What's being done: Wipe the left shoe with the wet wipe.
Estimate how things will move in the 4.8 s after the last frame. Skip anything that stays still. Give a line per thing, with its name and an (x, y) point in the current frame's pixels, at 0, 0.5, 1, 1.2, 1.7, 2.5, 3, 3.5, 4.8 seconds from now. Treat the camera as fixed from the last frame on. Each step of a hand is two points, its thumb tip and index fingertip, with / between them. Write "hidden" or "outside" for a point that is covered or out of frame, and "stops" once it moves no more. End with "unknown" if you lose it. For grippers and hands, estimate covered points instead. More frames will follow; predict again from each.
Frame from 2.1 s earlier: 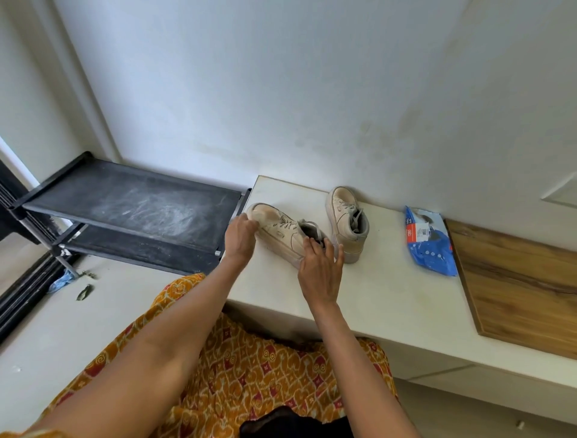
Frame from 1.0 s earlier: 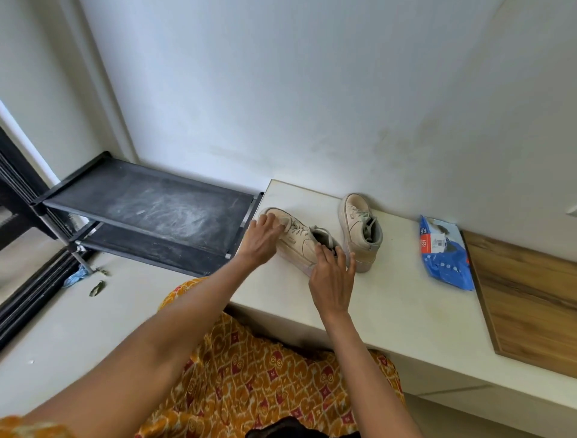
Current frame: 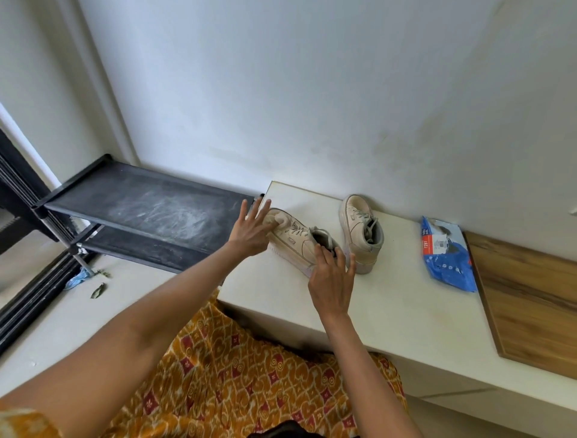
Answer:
crumpled white wet wipe: (279, 219) (276, 214) (277, 203) (273, 203) (275, 225) (257, 211) (265, 244) (250, 208) (301, 240)
left hand: (268, 233)/(281, 215) (279, 226)/(275, 208) (280, 212)/(275, 201) (275, 209)/(272, 203) (278, 235)/(271, 216) (258, 217)/(258, 216) (269, 250)/(268, 249) (257, 218)/(253, 215) (299, 254)/(305, 250)

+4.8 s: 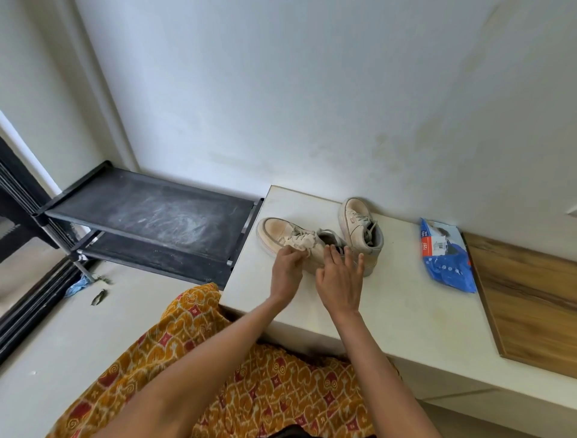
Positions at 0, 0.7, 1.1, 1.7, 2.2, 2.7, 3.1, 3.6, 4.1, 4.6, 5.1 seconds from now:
beige high-top sneaker: (305, 245) (305, 246) (306, 247) (307, 249) (305, 246) (305, 247) (304, 247) (306, 250) (295, 243) (291, 244) (291, 244)
crumpled white wet wipe: (302, 244) (283, 229) (270, 205) (307, 232) (283, 233) (257, 235) (260, 237) (268, 231) (285, 234) (286, 228) (251, 224)
left hand: (299, 258)/(305, 254) (277, 238)/(287, 236) (265, 217)/(265, 220) (298, 226)/(309, 226) (263, 219)/(260, 224) (263, 243)/(264, 245) (262, 239)/(259, 242) (271, 235)/(270, 234) (289, 240)/(292, 241) (283, 231)/(288, 225) (245, 226)/(251, 227)
right hand: (325, 267)/(330, 251) (322, 271)/(329, 250) (323, 271)/(329, 250) (323, 272)/(329, 251) (323, 271)/(330, 251) (323, 270)/(330, 251) (325, 269)/(330, 252) (344, 265)/(352, 249) (317, 274)/(320, 261) (303, 267)/(312, 266) (301, 265)/(315, 253)

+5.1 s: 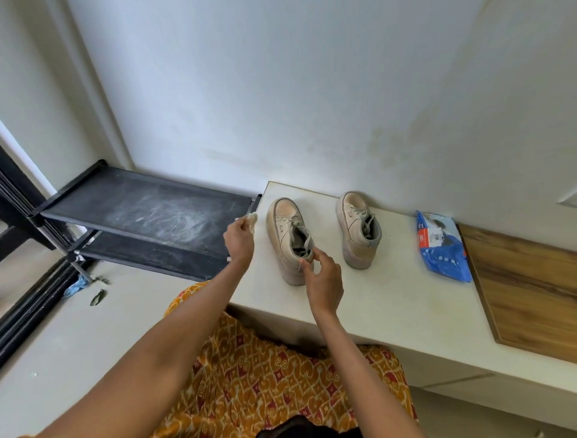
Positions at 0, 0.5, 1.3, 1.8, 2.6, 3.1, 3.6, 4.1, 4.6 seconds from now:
beige high-top sneaker: (290, 239) (295, 240) (294, 241) (294, 244) (296, 241) (289, 248) (285, 250) (283, 248) (279, 243)
crumpled white wet wipe: (250, 220) (281, 229) (276, 255) (306, 285) (312, 264) (313, 267) (300, 249) (316, 258) (276, 279)
left hand: (245, 223)/(250, 223) (281, 238)/(283, 232) (280, 264)/(279, 257) (301, 292)/(302, 286) (302, 261)/(300, 262) (263, 262)/(273, 257) (260, 273)/(271, 260) (255, 279)/(268, 253) (273, 283)/(265, 254)
right hand: (302, 260)/(314, 248) (298, 258)/(308, 247) (303, 263)/(309, 250) (309, 283)/(313, 274) (312, 267)/(303, 267) (308, 269)/(312, 274) (298, 258)/(298, 251) (314, 264)/(308, 259) (283, 278)/(273, 284)

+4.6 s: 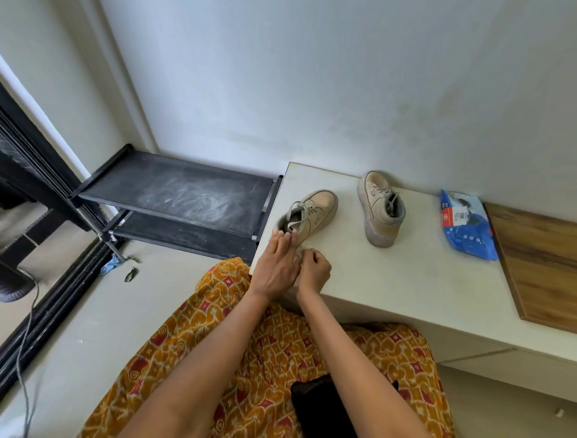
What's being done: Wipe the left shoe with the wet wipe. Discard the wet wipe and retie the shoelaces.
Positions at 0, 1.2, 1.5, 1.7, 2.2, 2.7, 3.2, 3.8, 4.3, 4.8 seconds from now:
beige high-top sneaker: (304, 220) (298, 221) (297, 221) (296, 221) (298, 220) (297, 215) (291, 216) (302, 215) stops
crumpled white wet wipe: (301, 255) (326, 219) (335, 200) (330, 200) (350, 205) (309, 225) (315, 222) (304, 236) (312, 232) (353, 253)
left hand: (299, 258)/(291, 231) (273, 245)/(269, 226) (281, 246)/(279, 223) (279, 245)/(278, 222) (280, 243)/(279, 222) (284, 245)/(286, 223) (265, 222)/(265, 216) (288, 240)/(289, 229) (291, 249)/(295, 231) (322, 260)/(327, 252)
right hand: (308, 254)/(299, 259) (340, 234)/(331, 228) (340, 219)/(336, 211) (326, 210)/(328, 208) (349, 210)/(347, 211) (304, 236)/(296, 235) (316, 231)/(317, 232) (303, 247)/(302, 238) (312, 240)/(311, 230) (352, 255)/(355, 255)

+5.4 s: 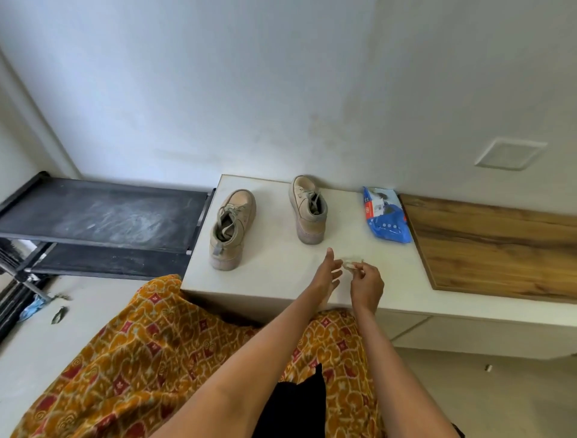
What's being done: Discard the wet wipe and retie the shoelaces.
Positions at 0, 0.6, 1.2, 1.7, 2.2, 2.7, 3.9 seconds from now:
beige high-top sneaker: (308, 209) (308, 209) (308, 209) (308, 209) (308, 209) (308, 206) (276, 270)
crumpled white wet wipe: (352, 265) (439, 365) outside hidden hidden hidden hidden
left hand: (331, 251)/(344, 263) (425, 329)/(420, 343) outside (415, 361)/(426, 382) (330, 236)/(328, 236) (303, 212)/(293, 204) (261, 226)/(266, 231)
right hand: (358, 269)/(356, 264) (438, 359)/(440, 359) outside (430, 383)/(431, 386) (340, 239)/(335, 235) (313, 210)/(328, 203) (309, 240)/(309, 240)

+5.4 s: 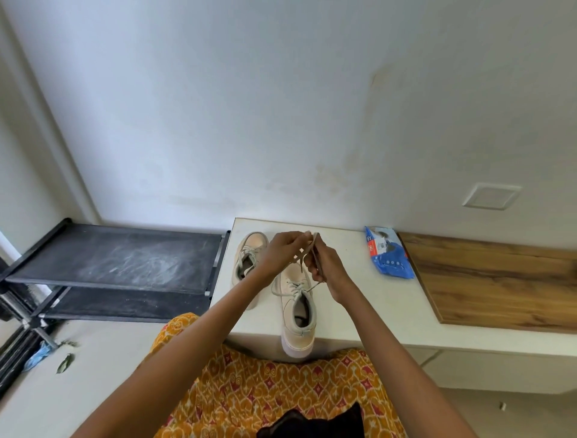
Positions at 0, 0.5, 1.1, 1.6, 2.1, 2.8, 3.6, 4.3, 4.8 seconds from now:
left hand: (311, 236)/(314, 248) (285, 241)/(292, 249) (296, 198)/(304, 208) (318, 169)/(333, 170) (325, 166)/(335, 160) (305, 196)/(316, 207) (306, 210)/(313, 215) (274, 262)/(273, 276) (279, 268)/(279, 276)
right hand: (315, 232)/(301, 255) (308, 250)/(305, 253) (306, 239)/(302, 225) (314, 190)/(307, 188) (320, 181)/(315, 175) (314, 214)/(305, 215) (311, 208)/(311, 208) (352, 254)/(343, 260) (317, 313)/(327, 316)

